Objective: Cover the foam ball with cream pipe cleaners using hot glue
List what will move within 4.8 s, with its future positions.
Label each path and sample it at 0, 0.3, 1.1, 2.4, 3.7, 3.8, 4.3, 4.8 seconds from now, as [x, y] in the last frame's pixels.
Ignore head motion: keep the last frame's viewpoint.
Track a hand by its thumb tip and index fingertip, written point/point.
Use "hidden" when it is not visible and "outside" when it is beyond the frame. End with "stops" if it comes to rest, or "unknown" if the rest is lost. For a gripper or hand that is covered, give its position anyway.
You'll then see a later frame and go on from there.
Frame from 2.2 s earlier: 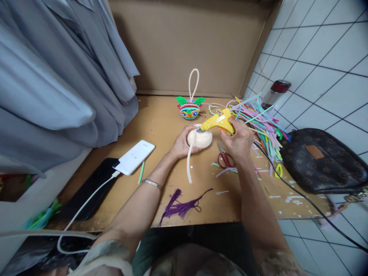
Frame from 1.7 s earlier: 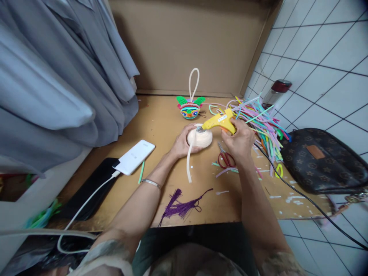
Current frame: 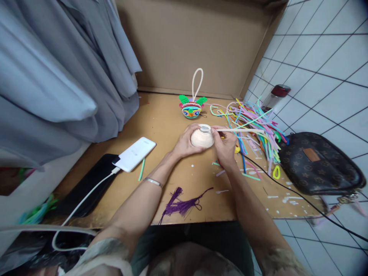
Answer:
left hand: [204, 149]/[201, 129] [204, 150]/[202, 129] [204, 151]/[204, 130] [203, 137]/[202, 133] [203, 137]/[202, 133] [203, 137]/[202, 133] [199, 134]/[202, 133] [201, 136]/[201, 133]

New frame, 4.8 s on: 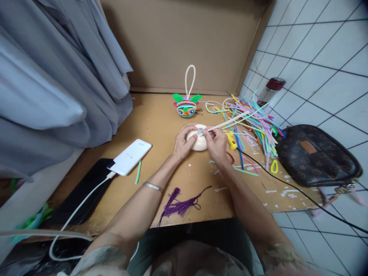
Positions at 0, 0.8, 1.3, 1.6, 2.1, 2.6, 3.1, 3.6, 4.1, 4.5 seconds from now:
cream pipe cleaner: [227, 123] [227, 122] [226, 122] [226, 122] [224, 123] [223, 122] [223, 123] [225, 123] [220, 143] [215, 148]
right hand: [203, 130]/[202, 133] [200, 129]/[202, 133] [203, 126]/[204, 134] [203, 129]/[206, 133] [202, 131]/[206, 134] [203, 132]/[206, 132] [202, 131]/[204, 131] [202, 130]/[201, 131] [200, 132]/[195, 131] [200, 133]/[195, 132]

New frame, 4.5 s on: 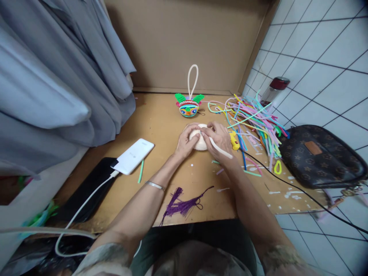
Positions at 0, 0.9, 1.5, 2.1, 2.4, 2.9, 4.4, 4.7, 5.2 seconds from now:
cream pipe cleaner: [218, 148] [228, 137] [222, 148] [229, 140] [231, 134] stops
left hand: [199, 134]/[200, 130] [200, 135]/[196, 128] [200, 134]/[195, 128] [199, 133]/[195, 130] [197, 131]/[196, 132] [198, 134]/[198, 132] [199, 135]/[199, 134] [202, 138]/[200, 133] [212, 146]/[200, 130]
right hand: [203, 133]/[197, 132] [201, 132]/[198, 128] [199, 134]/[194, 131] [204, 135]/[202, 126] [206, 133]/[211, 135] [204, 132]/[210, 136] stops

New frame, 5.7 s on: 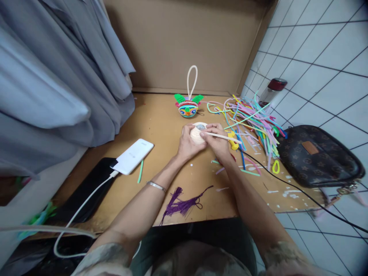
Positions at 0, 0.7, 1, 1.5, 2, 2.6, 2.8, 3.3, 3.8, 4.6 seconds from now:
cream pipe cleaner: [222, 136] [227, 124] [227, 124] [224, 122] stops
left hand: [206, 142]/[194, 128] [207, 145]/[197, 129] [206, 147]/[197, 129] [206, 146]/[199, 130] [201, 135]/[198, 132] [200, 134]/[197, 130] stops
right hand: [199, 132]/[201, 133] [207, 128]/[208, 131] [208, 131]/[208, 132] [207, 132]/[209, 133] [208, 134]/[208, 134] [206, 134]/[208, 135] [207, 134]/[207, 134] [205, 131]/[207, 135] stops

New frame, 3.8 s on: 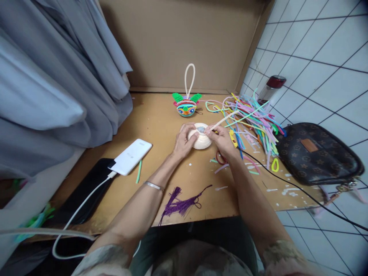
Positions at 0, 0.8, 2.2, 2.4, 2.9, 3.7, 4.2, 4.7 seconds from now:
cream-wrapped foam ball: [201, 136] [200, 136] [200, 136] [201, 136] [199, 136] [198, 135] [198, 134] [193, 131]
yellow hot glue gun: [233, 138] [233, 138] [233, 138] [233, 138] [233, 138] [233, 138] [233, 138] [223, 133]
cream pipe cleaner: [221, 121] [221, 121] [220, 120] [220, 120] [222, 123] [222, 128] [221, 127] [201, 106]
left hand: [197, 133]/[196, 130] [196, 134]/[196, 130] [196, 133]/[196, 130] [197, 133]/[196, 130] [195, 132]/[192, 129] [196, 134]/[193, 128] [205, 145]/[196, 128] [196, 137]/[184, 125]
right hand: [202, 130]/[206, 135] [201, 131]/[206, 136] [199, 131]/[204, 134] [200, 131]/[203, 133] [205, 134]/[207, 131] [202, 136]/[202, 128] [203, 131]/[202, 133] [221, 135]/[228, 133]

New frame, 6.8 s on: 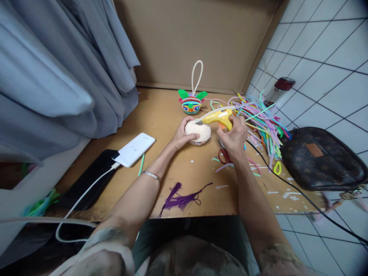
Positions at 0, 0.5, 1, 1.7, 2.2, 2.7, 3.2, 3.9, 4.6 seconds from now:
yellow hot glue gun: [220, 117] [220, 117] [220, 118] [221, 117] [221, 117] [223, 117] [225, 117] [225, 131] [239, 138]
cream pipe cleaner: [215, 111] [212, 112] [212, 112] [212, 112] [212, 112] [212, 112] [213, 112] [221, 120] [229, 122]
left hand: [199, 137]/[194, 121] [197, 137]/[195, 123] [197, 138]/[195, 123] [197, 138]/[195, 123] [197, 138]/[196, 123] [196, 138]/[195, 123] [196, 137]/[195, 123] [200, 140]/[196, 122] [201, 145]/[201, 126]
right hand: [220, 127]/[224, 119] [219, 127]/[224, 120] [219, 126]/[224, 120] [222, 127]/[226, 120] [222, 126]/[225, 121] [223, 127]/[227, 121] [223, 126]/[227, 122] [218, 129]/[222, 123] [209, 124]/[212, 130]

